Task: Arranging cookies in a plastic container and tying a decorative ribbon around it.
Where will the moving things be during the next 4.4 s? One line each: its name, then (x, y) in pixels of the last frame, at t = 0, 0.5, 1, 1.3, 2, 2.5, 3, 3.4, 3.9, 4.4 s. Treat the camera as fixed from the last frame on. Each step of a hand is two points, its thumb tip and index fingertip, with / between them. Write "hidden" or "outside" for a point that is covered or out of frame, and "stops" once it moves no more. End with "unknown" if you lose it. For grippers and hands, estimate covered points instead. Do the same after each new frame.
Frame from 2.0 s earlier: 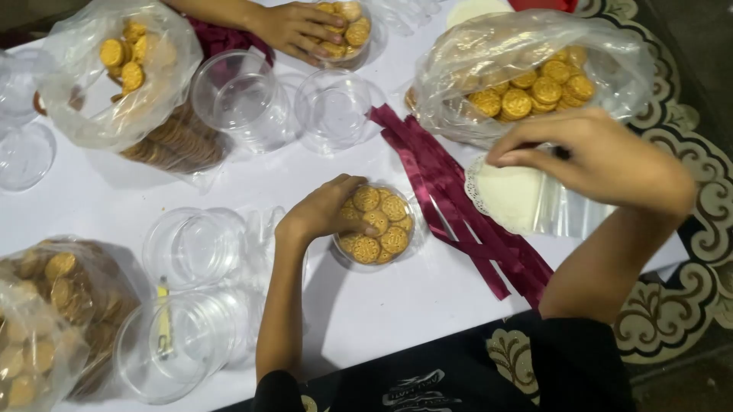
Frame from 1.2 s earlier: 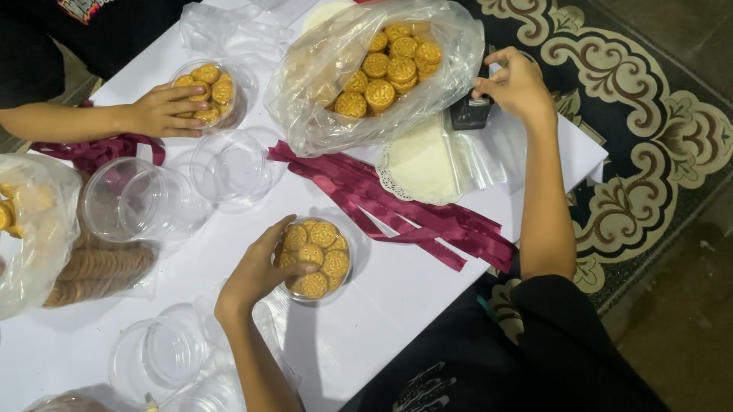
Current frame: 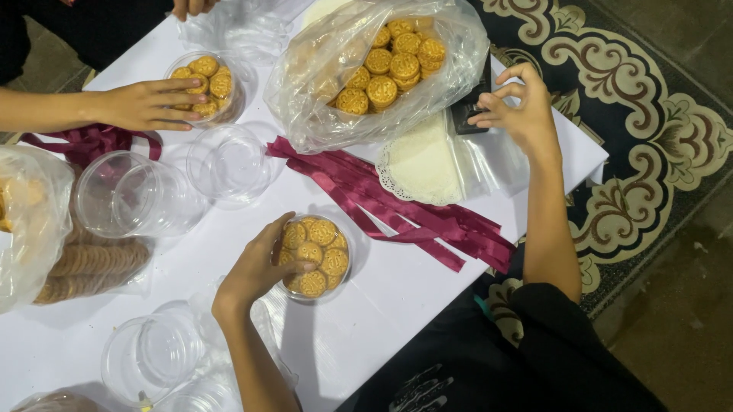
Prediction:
round clear plastic container of cookies: (312, 256) (314, 256) (313, 255) (311, 256) (288, 267) stops
piece of clear tape: hidden hidden hidden hidden hidden (231, 216) (233, 227) (242, 231) (256, 239) (260, 239)
left hand: (315, 271)/(290, 216) (316, 270)/(293, 215) (316, 269)/(293, 214) (313, 271)/(288, 213) (238, 247)/(214, 227) (234, 238)/(229, 230) (225, 236)/(221, 231) (234, 240)/(231, 234) (249, 249)/(252, 247) (251, 250)/(253, 247)
right hand: (482, 94)/(500, 80) (479, 117)/(498, 112) (478, 118)/(497, 117) (480, 133)/(491, 127) (227, 190)/(220, 188) (241, 206)/(233, 205) (244, 225)/(226, 206) (256, 227)/(245, 222) (268, 231)/(258, 228) (272, 229)/(262, 229)

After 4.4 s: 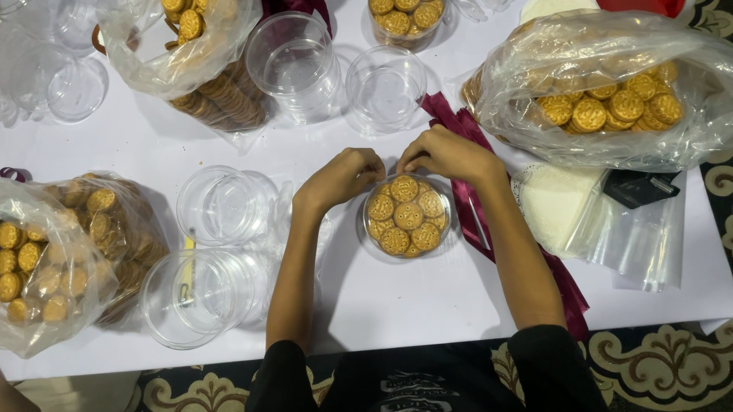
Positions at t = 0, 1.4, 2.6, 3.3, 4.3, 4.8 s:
round clear plastic container of cookies: (405, 215) (414, 214) (421, 217) (420, 217) (433, 219) (431, 217)
left hand: (378, 178)/(379, 177) (390, 207)/(382, 182) (396, 206)/(395, 178) (397, 204)/(393, 177) (432, 261)/(455, 190) (443, 249)/(445, 174)
right hand: (409, 172)/(400, 167) (468, 182)/(463, 160) (684, 165)/(716, 149) (708, 169)/outside (657, 198)/(684, 194) (653, 198)/(682, 201)

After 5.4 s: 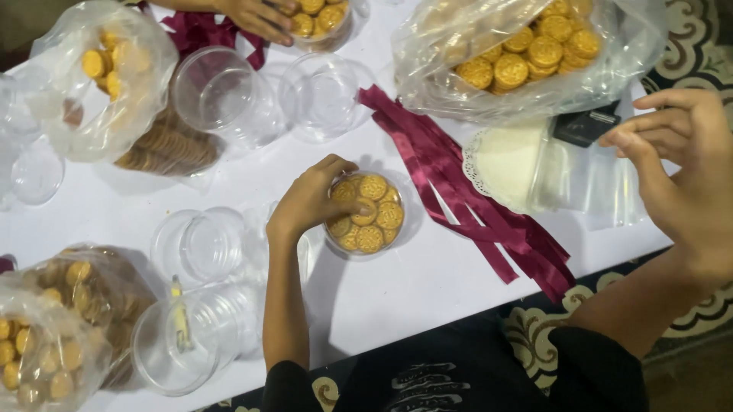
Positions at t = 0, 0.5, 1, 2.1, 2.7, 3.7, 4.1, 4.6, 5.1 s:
round clear plastic container of cookies: (363, 212) (356, 214) (350, 215) stops
piece of clear tape: hidden hidden hidden (308, 157) (317, 164) (326, 177) (326, 178) (327, 181) hidden
left hand: (363, 212)/(353, 170) (367, 226)/(370, 174) (346, 193)/(322, 175) (302, 177)/(300, 170) (306, 178)/(308, 170) (313, 189)/(318, 182) (314, 189)/(318, 182) (320, 193)/(318, 185) (317, 203)/(314, 191)
right hand: (621, 131)/(648, 102) (383, 142)/(358, 106) (341, 132)/(329, 112) (317, 151)/(325, 142) (330, 167)/(325, 161) (343, 175)/(333, 168) (344, 176)/(332, 169) (344, 179)/(332, 169) (348, 188)/(343, 171)

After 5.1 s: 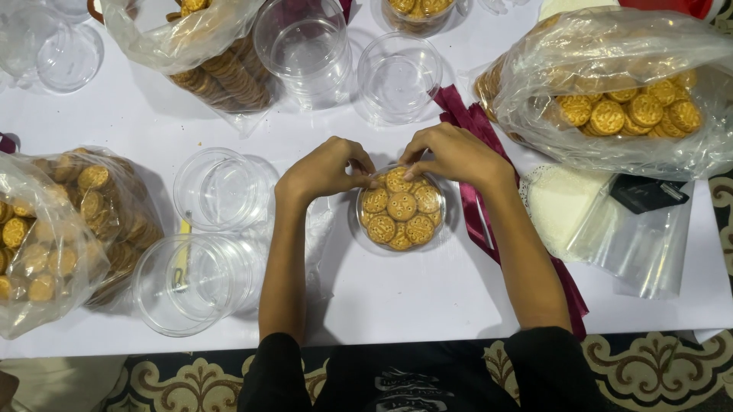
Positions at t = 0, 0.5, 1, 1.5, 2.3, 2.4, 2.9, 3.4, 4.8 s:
round clear plastic container of cookies: (401, 206) (400, 207) (401, 206) (405, 204) (409, 201) (407, 201) (423, 204) (437, 209) (434, 208)
left hand: (372, 186)/(371, 172) (377, 186)/(372, 163) (389, 197)/(390, 153) (395, 212)/(382, 170) (396, 211)/(390, 163) (395, 210)/(399, 156) (440, 209)/(442, 165) (452, 210)/(457, 169) (453, 210)/(457, 170)
right hand: (408, 180)/(406, 162) (411, 183)/(422, 163) (424, 216)/(423, 170) (420, 187)/(414, 162) (475, 170)/(443, 155) (486, 175)/(458, 159) outside (700, 174)/(731, 160) (711, 186)/(727, 198)

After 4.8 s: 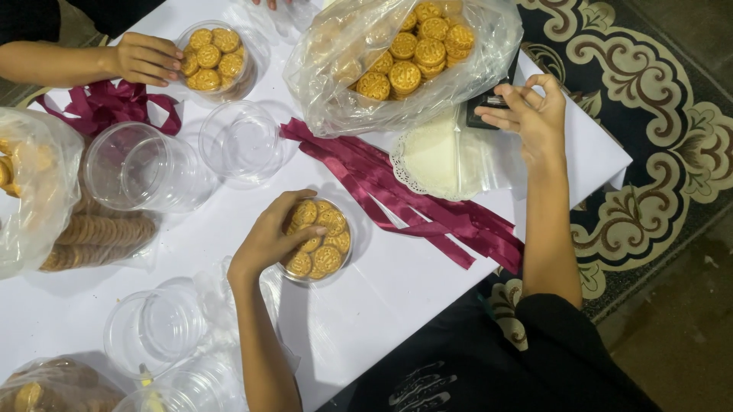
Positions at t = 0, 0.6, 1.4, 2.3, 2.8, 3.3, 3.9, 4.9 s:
round clear plastic container of cookies: (313, 238) (313, 238) (313, 239) (312, 238) (297, 243) (273, 257) (273, 257) (286, 249)
piece of clear tape: hidden hidden hidden hidden hidden (245, 200) (238, 213) (261, 214)
left hand: (326, 231)/(314, 194) (325, 231)/(313, 195) (325, 231)/(313, 194) (324, 230)/(312, 194) (294, 223)/(283, 196) (241, 229)/(222, 210) (234, 216)/(231, 210) (253, 227)/(255, 217)
right hand: (508, 84)/(526, 85) (504, 90)/(524, 85) (498, 105)/(516, 103) (492, 116)/(512, 117) (440, 172)/(442, 166) (237, 186)/(235, 183) (235, 207)/(223, 180) (274, 209)/(268, 201)

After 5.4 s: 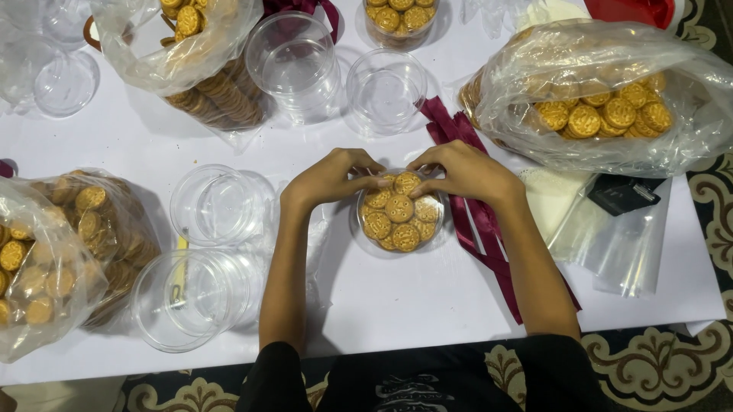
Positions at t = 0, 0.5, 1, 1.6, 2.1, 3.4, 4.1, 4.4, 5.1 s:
round clear plastic container of cookies: (400, 209) (399, 209) (393, 181) (396, 183) (390, 183) (390, 183) (390, 183) (394, 185) (404, 233)
maroon satin ribbon: hidden hidden hidden (479, 219) (472, 200) (400, 247) (404, 240) stops
left hand: (384, 188)/(378, 172) (385, 222)/(389, 169) (384, 192)/(382, 139) (387, 185)/(386, 142) (466, 203)/(469, 174) (337, 258)/(332, 254) (330, 253)/(318, 224) (370, 234)/(360, 151) (380, 283)/(377, 193)
right hand: (414, 194)/(410, 168) (420, 224)/(410, 163) (426, 165)/(435, 141) (462, 219)/(477, 215) (475, 200)/(471, 183) (464, 248)/(472, 245) (476, 231)/(471, 202) (421, 231)/(423, 142) (428, 277)/(423, 181)

